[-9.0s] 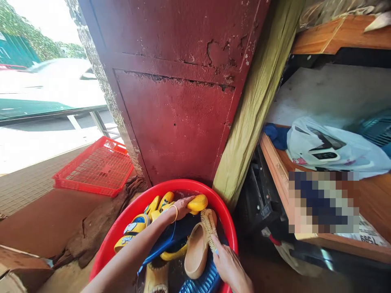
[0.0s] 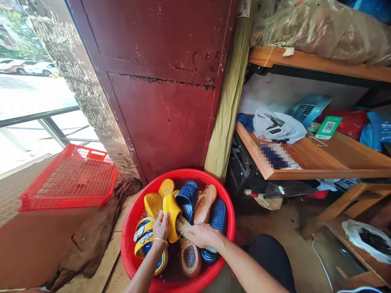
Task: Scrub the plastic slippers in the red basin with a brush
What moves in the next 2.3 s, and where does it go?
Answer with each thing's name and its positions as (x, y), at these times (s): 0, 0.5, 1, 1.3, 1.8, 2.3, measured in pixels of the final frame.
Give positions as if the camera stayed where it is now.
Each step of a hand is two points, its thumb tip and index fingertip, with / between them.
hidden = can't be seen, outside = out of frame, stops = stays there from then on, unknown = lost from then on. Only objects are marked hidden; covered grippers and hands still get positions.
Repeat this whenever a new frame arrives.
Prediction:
scrub brush with blue handle: (186, 230) (185, 239) (202, 226) (202, 230) (203, 223) (206, 221)
plain yellow slipper: (172, 215) (169, 211) (167, 207) (168, 201) (164, 207) (164, 207)
tan flip-flop: (190, 256) (190, 256) (190, 256) (190, 256) (193, 242) (182, 227)
right hand: (191, 239)/(187, 240) (194, 252)/(185, 247) (210, 239)/(204, 228) (208, 243)/(202, 229) (207, 237)/(204, 226) (210, 237)/(207, 225)

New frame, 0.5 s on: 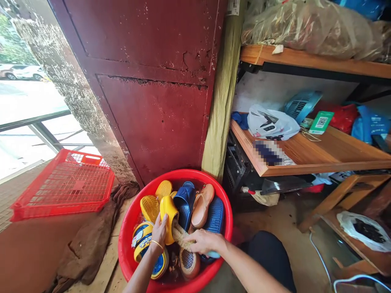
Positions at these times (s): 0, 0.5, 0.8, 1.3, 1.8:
scrub brush with blue handle: (183, 238) (200, 224) (200, 228) (200, 221) (204, 219)
plain yellow slipper: (167, 210) (164, 207) (165, 201) (161, 207) (161, 207)
tan flip-flop: (189, 260) (189, 260) (189, 260) (191, 240) (179, 226)
right hand: (192, 250)/(183, 245) (208, 236)/(201, 225) (205, 241)/(200, 227) (205, 235)/(202, 224) (208, 234)/(204, 223)

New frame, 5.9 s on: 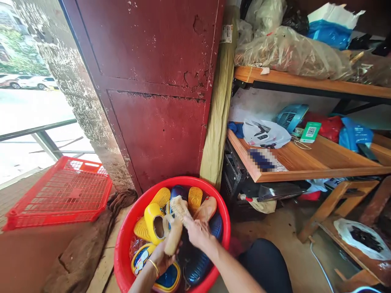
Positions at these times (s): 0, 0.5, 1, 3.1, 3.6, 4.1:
scrub brush with blue handle: (183, 213) (178, 231) (161, 240) hidden (189, 224) hidden
tan flip-flop: (174, 232) (170, 225) (165, 219) (168, 230) (173, 232) (176, 233)
right hand: (190, 229)/(184, 219) (188, 246)/(181, 233) (174, 256)/(166, 242) unknown

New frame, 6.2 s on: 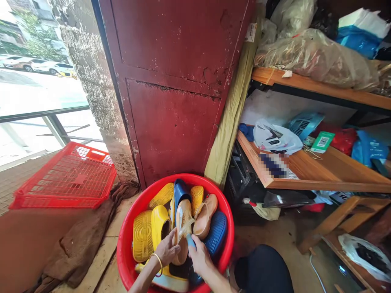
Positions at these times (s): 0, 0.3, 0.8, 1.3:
scrub brush with blue handle: (189, 234) (186, 243) (186, 233) (189, 243)
left hand: (174, 247)/(175, 228) (177, 247)/(179, 229) (181, 244)/(180, 230) (179, 241)/(178, 229)
right hand: (186, 250)/(186, 240) (195, 266)/(188, 255) (190, 246)/(186, 240) (196, 264)/(189, 259)

